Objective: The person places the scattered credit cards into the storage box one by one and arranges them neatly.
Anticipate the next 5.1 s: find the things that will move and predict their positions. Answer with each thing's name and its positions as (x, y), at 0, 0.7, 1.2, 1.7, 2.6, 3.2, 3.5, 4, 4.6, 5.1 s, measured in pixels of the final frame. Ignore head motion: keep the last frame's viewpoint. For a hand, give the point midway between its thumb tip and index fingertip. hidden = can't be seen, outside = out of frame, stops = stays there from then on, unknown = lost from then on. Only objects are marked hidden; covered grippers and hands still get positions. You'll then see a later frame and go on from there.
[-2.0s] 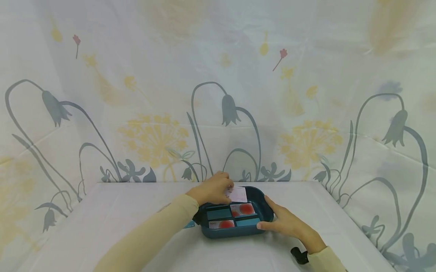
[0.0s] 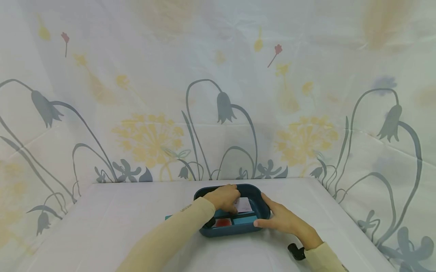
teal VIP card: (169, 218) (169, 218) (169, 218) (169, 218) (169, 218) (169, 218) (169, 218) (169, 218) (170, 224) (170, 226)
left hand: (238, 207) (239, 209) (239, 211) (239, 203) (218, 201) (192, 208) (183, 213) (178, 220) (174, 223) (174, 222)

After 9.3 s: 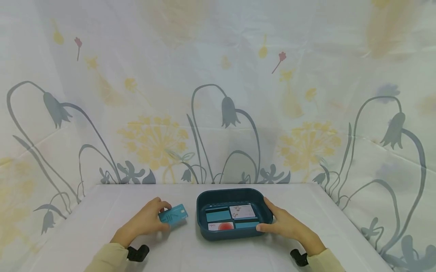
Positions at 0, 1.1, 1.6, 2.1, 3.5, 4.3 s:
teal VIP card: (173, 215) (208, 200) (213, 205) (217, 208) (217, 212) (218, 212)
left hand: (173, 217) (207, 202) (213, 205) (218, 209) (217, 214) (217, 215)

